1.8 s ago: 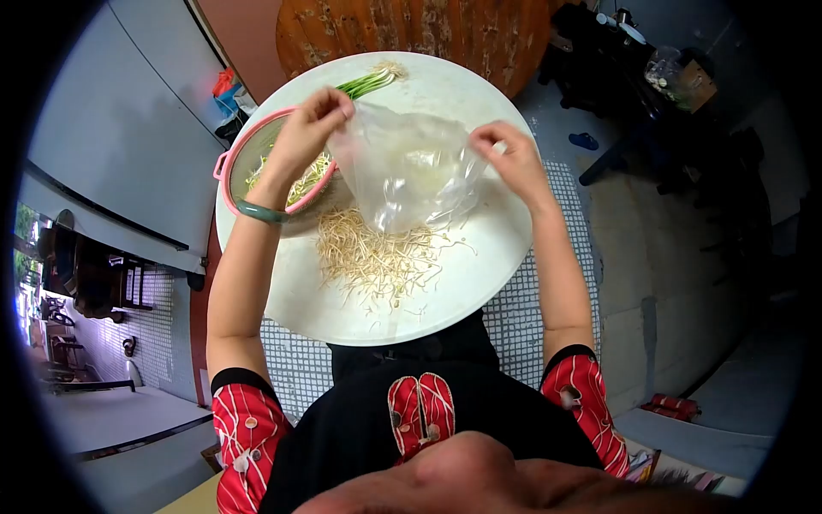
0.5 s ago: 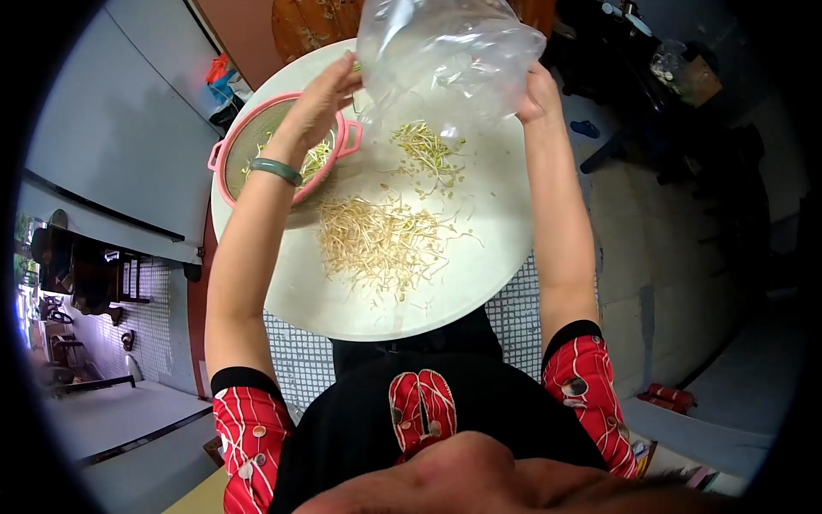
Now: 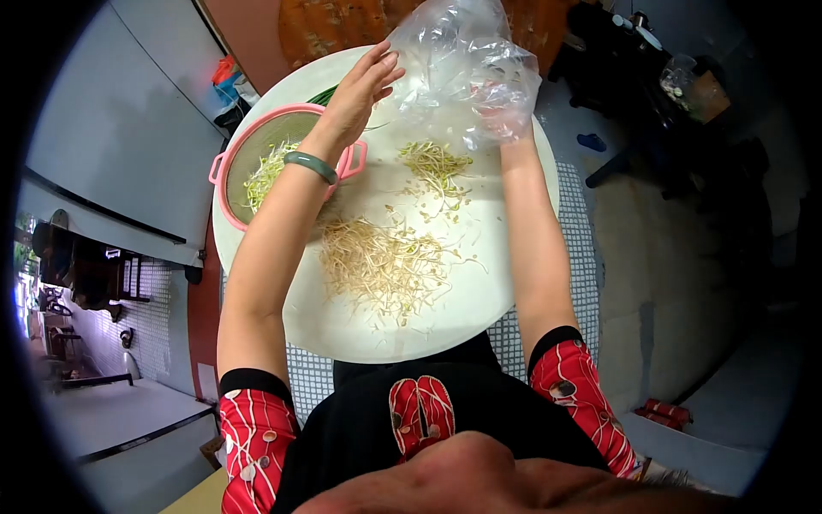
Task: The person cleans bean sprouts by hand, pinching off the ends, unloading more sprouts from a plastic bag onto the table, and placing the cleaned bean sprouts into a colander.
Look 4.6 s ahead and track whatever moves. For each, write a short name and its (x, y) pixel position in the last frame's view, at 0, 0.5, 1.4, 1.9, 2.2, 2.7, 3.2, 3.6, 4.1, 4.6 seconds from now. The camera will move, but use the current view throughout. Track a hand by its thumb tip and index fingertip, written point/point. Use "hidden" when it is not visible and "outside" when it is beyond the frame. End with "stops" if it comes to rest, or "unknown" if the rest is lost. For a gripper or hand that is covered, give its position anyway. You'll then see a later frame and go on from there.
clear plastic bag: (460, 75) (426, 100) stops
small pile of untrimmed bean sprouts: (435, 166) (435, 166) (433, 194) (427, 182) stops
few bean sprouts: hidden hidden hidden hidden hidden (402, 188) (399, 195) (399, 198) (394, 203) (410, 186)
left hand: (389, 58)/(387, 46) (372, 114)/(378, 102) (407, 194)/(411, 183) (394, 193)/(397, 184) (393, 192)/(396, 179) (390, 204)/(395, 187) (395, 206)/(400, 192) (392, 204)/(393, 200) (391, 191)/(393, 193) (389, 192)/(393, 192)
right hand: (512, 72)/(490, 62) (517, 138)/(513, 136) (451, 189)/(445, 166) (466, 194)/(462, 172) (448, 190)/(444, 171) (414, 186)/(412, 180) (408, 195)/(407, 189) (405, 201)/(407, 194) (397, 205)/(398, 203) (419, 188)/(412, 184)

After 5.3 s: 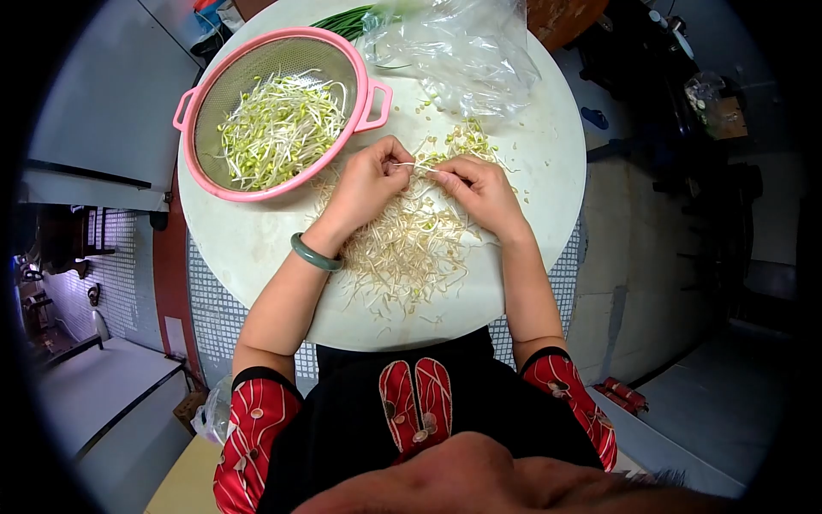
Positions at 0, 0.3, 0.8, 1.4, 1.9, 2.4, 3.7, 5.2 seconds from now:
few bean sprouts: (425, 168) (428, 188) (433, 185) (438, 152) (467, 142) (450, 176) (440, 181) (459, 163)
left hand: (407, 170)/(406, 168) (403, 154)/(402, 154) (394, 168)/(389, 168) (418, 161)/(420, 174) (426, 173)/(427, 179) (421, 168)/(427, 165) (429, 170)/(428, 170) (426, 165)/(428, 169)
right hand: (438, 177)/(438, 174) (430, 191)/(429, 186) (427, 192)/(431, 183) (446, 159)/(439, 154) (464, 150)/(458, 149) (441, 182)/(447, 174) (427, 189)/(436, 181) (448, 169)/(450, 162)

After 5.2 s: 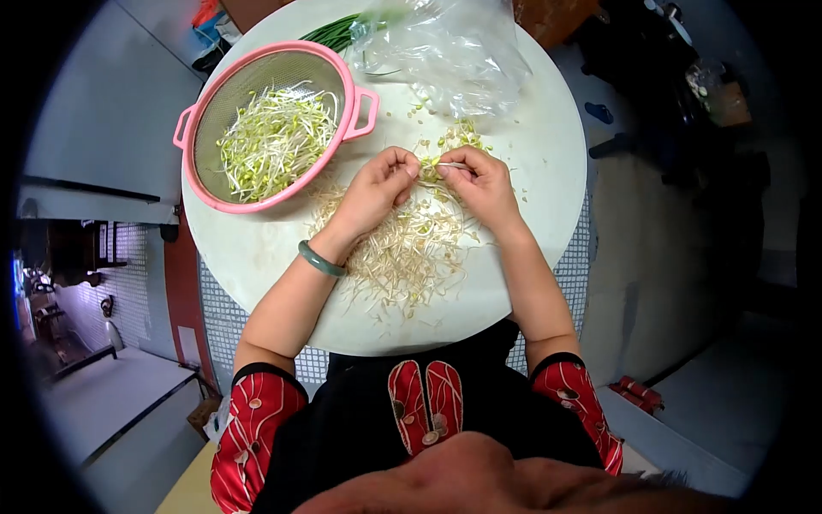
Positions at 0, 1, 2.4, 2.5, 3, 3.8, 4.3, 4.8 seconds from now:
few bean sprouts: (450, 164) (481, 168) (469, 167) (470, 165) (458, 172) (457, 189) (476, 188) (282, 72)
left hand: (416, 168)/(418, 172) (406, 203)/(398, 200) (413, 177)/(411, 168) (410, 178)/(410, 168) (410, 181)/(416, 173) (438, 212)/(436, 197) (430, 195)/(429, 188) (418, 180)/(427, 169)
right hand: (439, 171)/(441, 164) (484, 153)/(475, 159) (449, 173)/(452, 177) (448, 173)/(450, 176) (438, 181)/(440, 186) (471, 158)/(458, 164) (485, 152)/(475, 153) (270, 106)/(283, 77)

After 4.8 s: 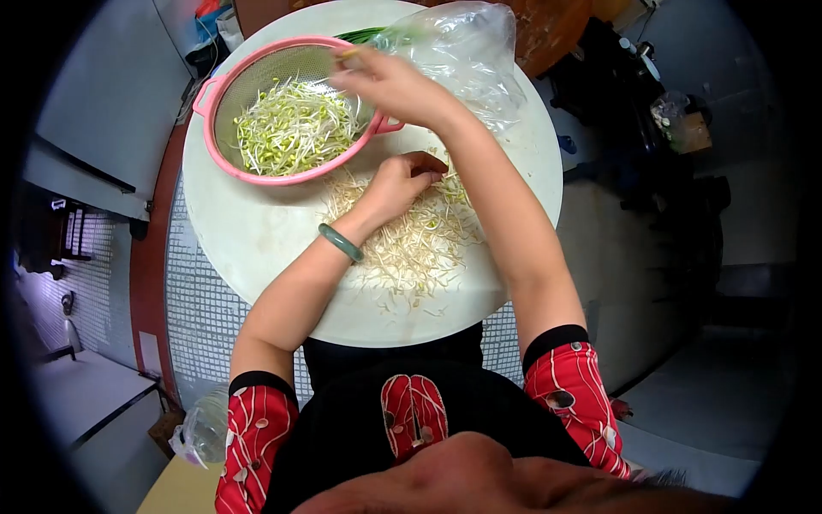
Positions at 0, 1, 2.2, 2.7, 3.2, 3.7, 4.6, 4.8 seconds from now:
few bean sprouts: hidden (435, 171) (446, 200) (456, 196) (465, 202) (438, 200) (470, 184) (477, 172)
left hand: (435, 177)/(441, 169) (430, 174)/(437, 154) (418, 165)/(427, 151) (435, 172)/(434, 165) (423, 162)/(427, 155) (434, 189)/(436, 197) (454, 208)/(451, 206) (449, 205)/(447, 203)
right hand: (332, 82)/(337, 63) (442, 174)/(444, 167) (454, 201)/(451, 193) (453, 185)/(453, 190) (459, 186)/(459, 193) (445, 199)/(453, 201) (481, 160)/(472, 164) (494, 155)/(484, 159)

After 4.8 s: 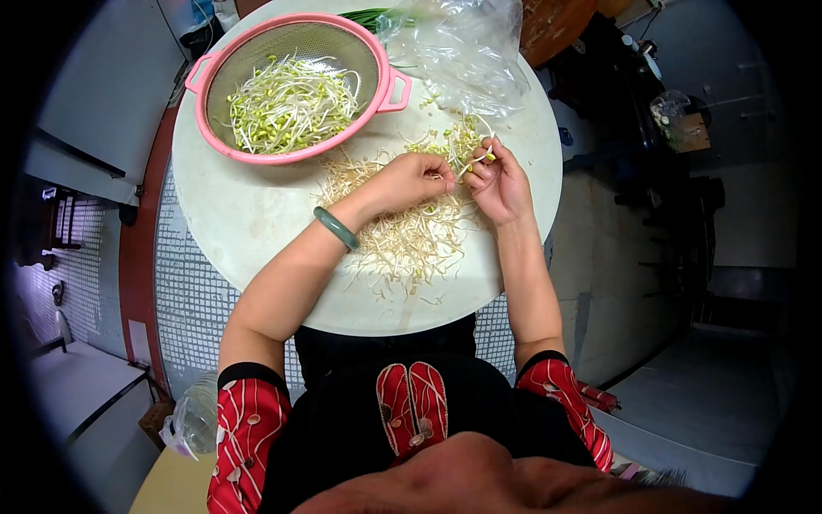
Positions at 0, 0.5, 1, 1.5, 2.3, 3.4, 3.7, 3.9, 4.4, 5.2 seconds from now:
few bean sprouts: (480, 157) (472, 174) (457, 181) (454, 190) (467, 162) hidden hidden hidden hidden hidden
few bean sprouts: hidden hidden hidden hidden hidden hidden hidden (461, 158) (449, 148) (470, 134)
left hand: (449, 190)/(448, 188) (448, 171)/(448, 167) (449, 181)/(444, 179) (441, 172)/(441, 171) (447, 170)/(452, 178) (426, 148)/(438, 149) (424, 154)/(435, 151) (415, 158)/(430, 150) (410, 145)/(425, 134) (438, 154)/(440, 155)
right hand: (498, 141)/(487, 144) (481, 154)/(473, 154) (452, 165)/(450, 167) (447, 174)/(451, 178) (478, 151)/(476, 155) (400, 40)/(393, 27) (463, 155)/(464, 146) (458, 162)/(462, 152) (445, 150)/(457, 156) (475, 128)/(468, 130)

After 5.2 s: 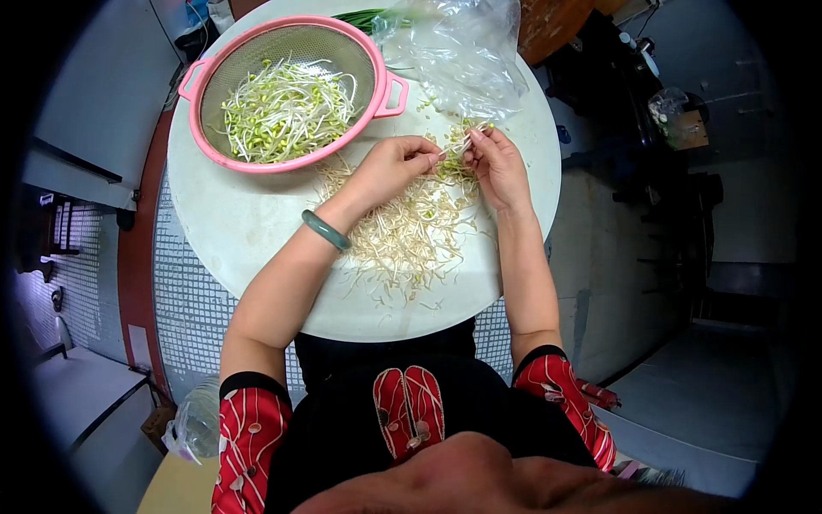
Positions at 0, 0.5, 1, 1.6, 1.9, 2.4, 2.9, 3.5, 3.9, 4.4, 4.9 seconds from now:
few bean sprouts: (469, 139) (467, 141) (466, 141) (450, 144) (444, 146) (434, 151) (437, 159) (434, 162) (470, 148) (344, 44) hidden
left hand: (436, 159)/(438, 160) (434, 157)/(438, 159) (426, 152)/(436, 151) (426, 151)/(429, 150) (428, 140)/(431, 140) (425, 129)/(427, 125) (433, 158)/(433, 148) (430, 167)/(431, 160) (419, 172)/(419, 164) (379, 155)/(398, 142) (386, 154)/(399, 143)
right hand: (473, 132)/(466, 134) (473, 136)/(466, 139) (460, 141)/(455, 146) (452, 154)/(450, 151) (469, 157)/(463, 158) (446, 164)/(442, 162) (440, 172)/(440, 170) (437, 178)/(436, 175) (472, 148)/(463, 154) (349, 64)/(342, 64) (419, 167)/(419, 160)

